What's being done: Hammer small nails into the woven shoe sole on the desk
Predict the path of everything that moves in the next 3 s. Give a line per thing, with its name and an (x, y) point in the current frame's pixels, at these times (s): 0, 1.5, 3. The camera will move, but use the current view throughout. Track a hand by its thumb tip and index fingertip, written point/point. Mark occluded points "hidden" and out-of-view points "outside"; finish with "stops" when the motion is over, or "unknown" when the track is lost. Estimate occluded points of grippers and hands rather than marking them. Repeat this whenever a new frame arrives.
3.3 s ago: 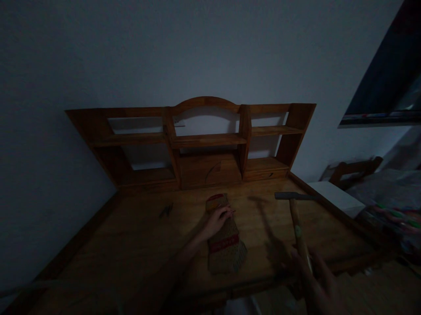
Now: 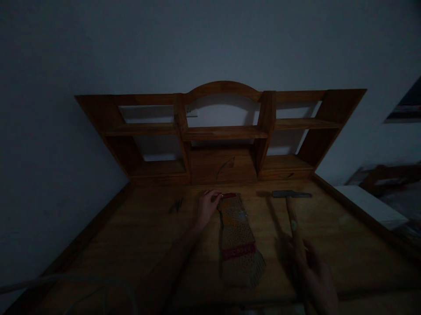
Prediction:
wooden-handled hammer: (295, 228) (269, 209) (246, 211)
left hand: (221, 195)/(222, 195) (224, 197)/(224, 197) (226, 202)/(228, 201)
right hand: (292, 247)/(292, 241) (275, 237)/(273, 224) (260, 241)/(249, 226)

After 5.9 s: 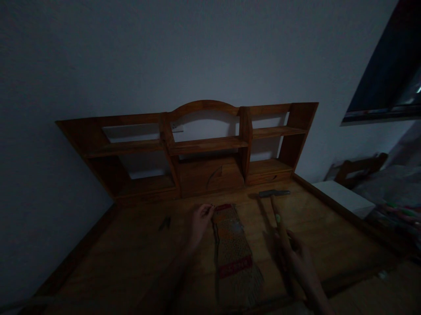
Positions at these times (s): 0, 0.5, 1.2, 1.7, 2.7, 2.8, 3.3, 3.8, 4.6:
wooden-handled hammer: (280, 224) (278, 223) (279, 224) (276, 224) (239, 211) (238, 212) (234, 215) stops
left hand: (213, 208)/(213, 209) (216, 211)/(217, 212) (218, 212)/(220, 213) (218, 214)/(220, 215) (218, 214)/(221, 213) (218, 214)/(221, 213) (217, 215)/(221, 214) (217, 215)/(220, 214) (217, 216)/(219, 218)
right hand: (280, 236)/(277, 232) (278, 236)/(277, 232) (277, 236)/(276, 231) (276, 236)/(275, 231) (252, 239)/(246, 227) (250, 239)/(244, 228) (249, 247)/(240, 231) (249, 248)/(241, 233) (251, 252)/(241, 235)

